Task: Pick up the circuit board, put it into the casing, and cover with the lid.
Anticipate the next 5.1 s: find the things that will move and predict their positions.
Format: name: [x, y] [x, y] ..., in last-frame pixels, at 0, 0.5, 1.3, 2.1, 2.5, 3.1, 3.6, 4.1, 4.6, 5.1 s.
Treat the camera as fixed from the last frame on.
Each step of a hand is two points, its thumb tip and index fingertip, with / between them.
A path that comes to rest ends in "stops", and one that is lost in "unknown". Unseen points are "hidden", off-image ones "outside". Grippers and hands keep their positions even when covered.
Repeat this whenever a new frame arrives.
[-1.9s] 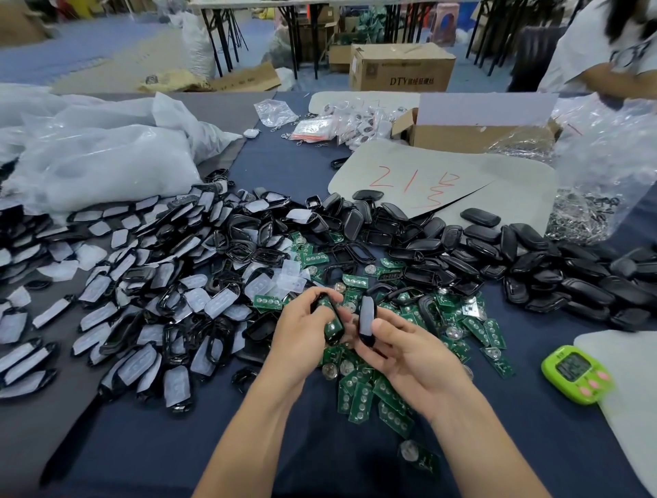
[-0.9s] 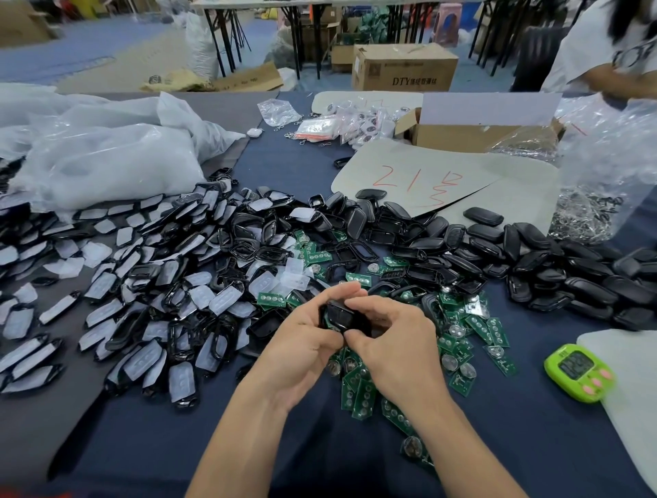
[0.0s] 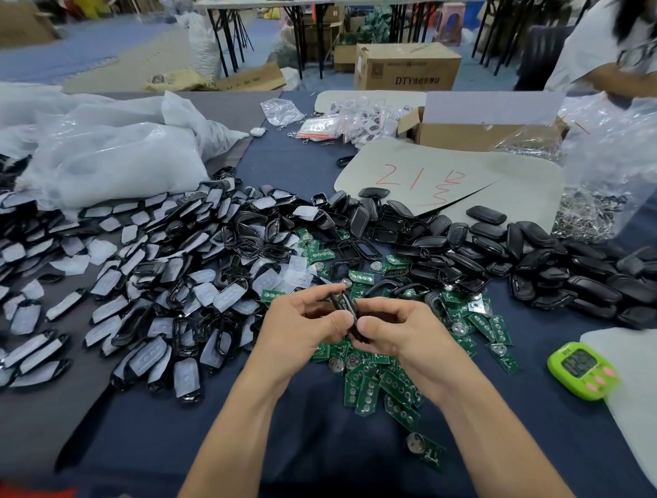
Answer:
black key fob casing: [342, 311] [331, 309] [334, 309] [341, 313] [342, 318] [359, 321] [356, 294] [347, 245] [349, 252] [354, 248]
black lid with grey button pad: [352, 312] [364, 313] [367, 308] [360, 315] [351, 318] [365, 319] [358, 288] [348, 241] [348, 248] [355, 244]
left hand: [354, 316]/[349, 286] [333, 308]/[334, 284] [335, 312]/[336, 285] [345, 316]/[345, 287] [349, 326]/[348, 294] [347, 311]/[355, 295] [344, 283]/[357, 275] [351, 247]/[357, 235] [351, 249]/[358, 241] [347, 242]/[352, 230]
right hand: [351, 327]/[348, 308] [367, 311]/[351, 310] [362, 314]/[355, 308] [366, 311]/[351, 303] [355, 317]/[351, 303] [358, 335]/[344, 303] [366, 291]/[361, 276] [358, 253]/[348, 242] [359, 257]/[352, 246] [363, 251]/[356, 241]

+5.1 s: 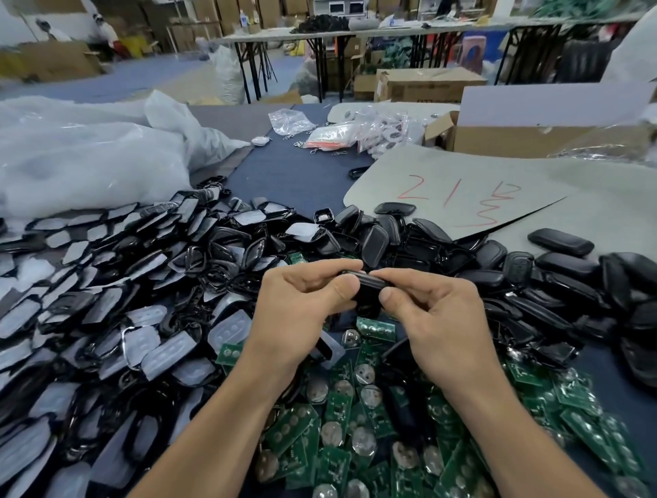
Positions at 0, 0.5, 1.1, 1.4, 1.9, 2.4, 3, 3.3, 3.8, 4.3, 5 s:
black key fob casing: [366, 285] [366, 291] [366, 279] [370, 275] [356, 288] [373, 277] [358, 288] [365, 292] [361, 283] [371, 286] [609, 248]
black lid with grey button pad: [368, 279] [368, 283] [369, 273] [375, 269] [363, 280] hidden hidden hidden hidden hidden hidden
left hand: [356, 276]/[363, 258] [350, 278]/[364, 266] [365, 280]/[367, 254] [374, 271]/[388, 260] [346, 266]/[375, 269] [371, 292]/[378, 263] [368, 281]/[389, 268] [372, 287]/[397, 276] [364, 292]/[369, 264] [369, 311]/[373, 267] [343, 279]/[346, 251]
right hand: [380, 291]/[369, 275] [376, 290]/[366, 275] [376, 286]/[372, 280] [378, 279]/[371, 269] [362, 289]/[354, 279] [363, 294]/[353, 279] [379, 290]/[377, 273] [378, 290]/[378, 283] [378, 299]/[379, 280] [380, 310]/[374, 296] [405, 291]/[400, 261]

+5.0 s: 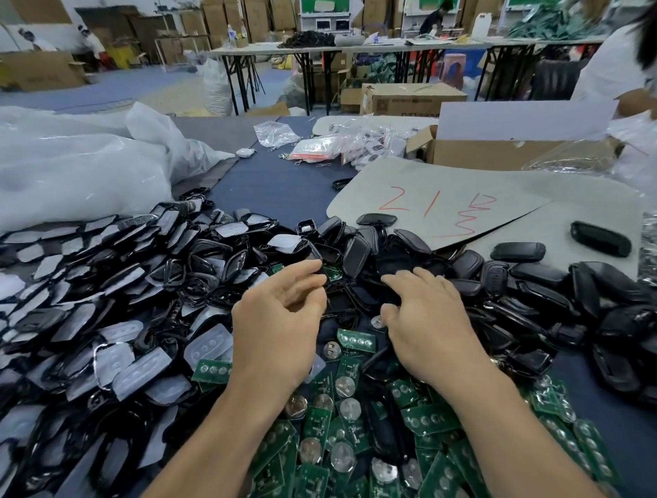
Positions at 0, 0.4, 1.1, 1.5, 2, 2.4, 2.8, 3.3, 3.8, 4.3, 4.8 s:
black key fob casing: hidden [359, 278] [313, 276] [326, 285] [325, 284] [328, 288] [333, 290] [330, 288] [341, 297] [347, 303] [348, 303]
green circuit board: hidden hidden [347, 329] [367, 305] [369, 288] [354, 289] [375, 282] [365, 286] [353, 297] [348, 307] [348, 305]
left hand: [322, 290]/[325, 262] [343, 301]/[345, 250] [322, 289]/[312, 255] [326, 309]/[326, 269] [329, 306]/[328, 266] [338, 311]/[337, 270] [337, 315]/[341, 272] [333, 312]/[336, 269] [339, 324]/[347, 278] [338, 309]/[344, 288] [340, 310]/[346, 288]
right hand: [385, 301]/[381, 272] [365, 288]/[354, 285] [349, 324]/[346, 324] [370, 300]/[356, 280] [372, 290]/[384, 277] [367, 305]/[367, 297] [372, 294]/[384, 262] [371, 283]/[368, 273] [358, 293]/[354, 300] [351, 304]/[377, 298] [353, 299]/[358, 306]

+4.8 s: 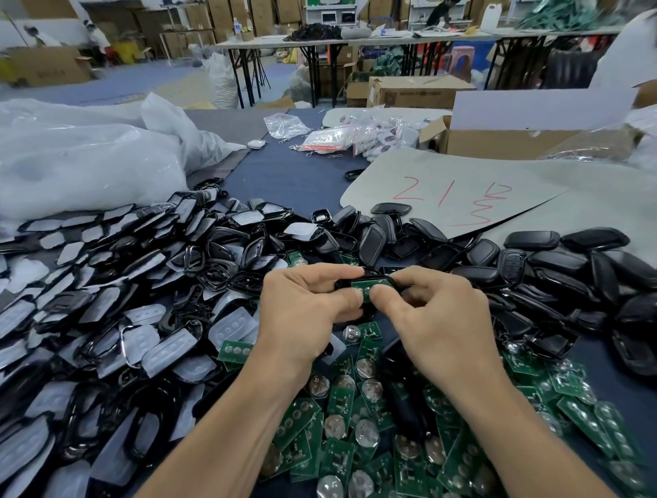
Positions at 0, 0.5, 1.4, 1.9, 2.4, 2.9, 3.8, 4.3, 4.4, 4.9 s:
black key fob casing: [370, 286] [373, 286] [372, 291] [204, 217] [147, 221] [162, 220] [212, 217] [192, 223] [175, 232] [176, 232]
green circuit board: [370, 289] [374, 290] [373, 292] [203, 215] [143, 217] [159, 215] [212, 213] [191, 219] [172, 228] [174, 228]
left hand: [361, 295]/[369, 271] [361, 293]/[371, 271] [362, 296]/[384, 268] [216, 232]/[210, 226] [164, 232]/[161, 225] [178, 229]/[175, 223] [222, 230]/[214, 222] [203, 236]/[198, 231] [187, 242]/[185, 240] [188, 245]/[183, 238]
right hand: [375, 282]/[379, 291] [375, 285]/[377, 288] [367, 298]/[376, 305] [331, 310]/[314, 306] [246, 317]/[235, 312] [282, 279]/[274, 279] [322, 296]/[316, 300] [319, 277]/[346, 317] [314, 275]/[313, 298] [268, 259]/[266, 257]

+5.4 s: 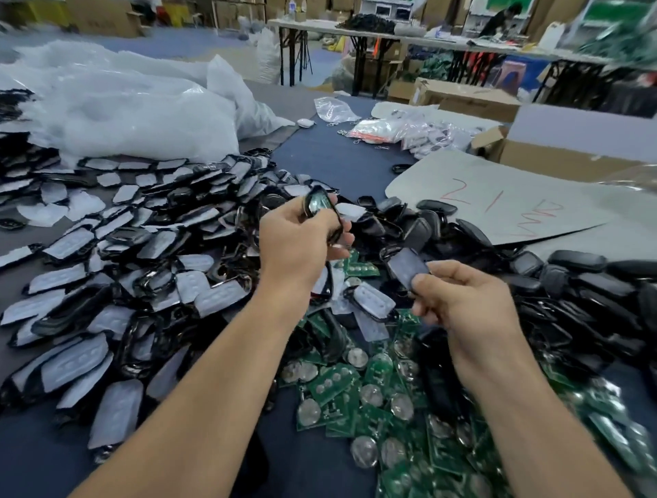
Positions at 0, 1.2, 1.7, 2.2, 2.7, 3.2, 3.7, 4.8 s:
black key fob casing: [322, 213] [377, 245] [352, 238] [358, 243] [401, 256] [410, 270] [413, 273] [411, 260]
green circuit board: [321, 206] [379, 244] [351, 231] [358, 241] [404, 252] [410, 268] [413, 270] [411, 257]
black lid with grey button pad: [407, 269] [418, 288] [425, 269] [424, 265] [456, 276] [473, 265] [467, 265] [468, 267]
left hand: [330, 223]/[338, 210] [402, 262]/[406, 265] [375, 234]/[381, 246] [364, 238]/[380, 239] [406, 256]/[422, 274] [415, 299]/[422, 282] [401, 277]/[416, 252] [403, 261]/[397, 259]
right hand: [408, 285]/[422, 275] [426, 273]/[393, 290] [436, 264]/[400, 263] [439, 263]/[402, 256] [428, 256]/[431, 261] [423, 260]/[436, 255] [425, 260]/[435, 256] [423, 262]/[430, 251]

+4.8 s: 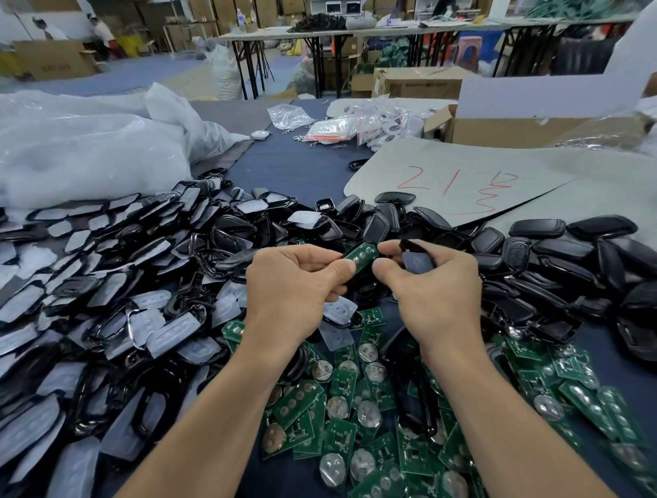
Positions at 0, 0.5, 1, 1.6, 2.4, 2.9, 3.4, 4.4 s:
black key fob casing: [360, 261] [363, 266] [363, 263] [369, 252] [369, 247] [371, 250] [353, 247] [361, 260]
green circuit board: [360, 258] [363, 263] [363, 260] hidden hidden [374, 270] [389, 243] [372, 253]
left hand: [354, 263]/[345, 262] [355, 280]/[364, 254] [364, 273]/[367, 258] [363, 284]/[369, 245] [362, 279]/[366, 244] [365, 276]/[364, 243] [347, 262]/[341, 249] [356, 269]/[353, 257]
right hand: [374, 261]/[378, 248] [370, 259]/[382, 260] [373, 252]/[381, 245] [371, 253]/[378, 265] [365, 259]/[374, 264] [373, 268]/[416, 280] [381, 249]/[390, 256] [367, 255]/[386, 278]

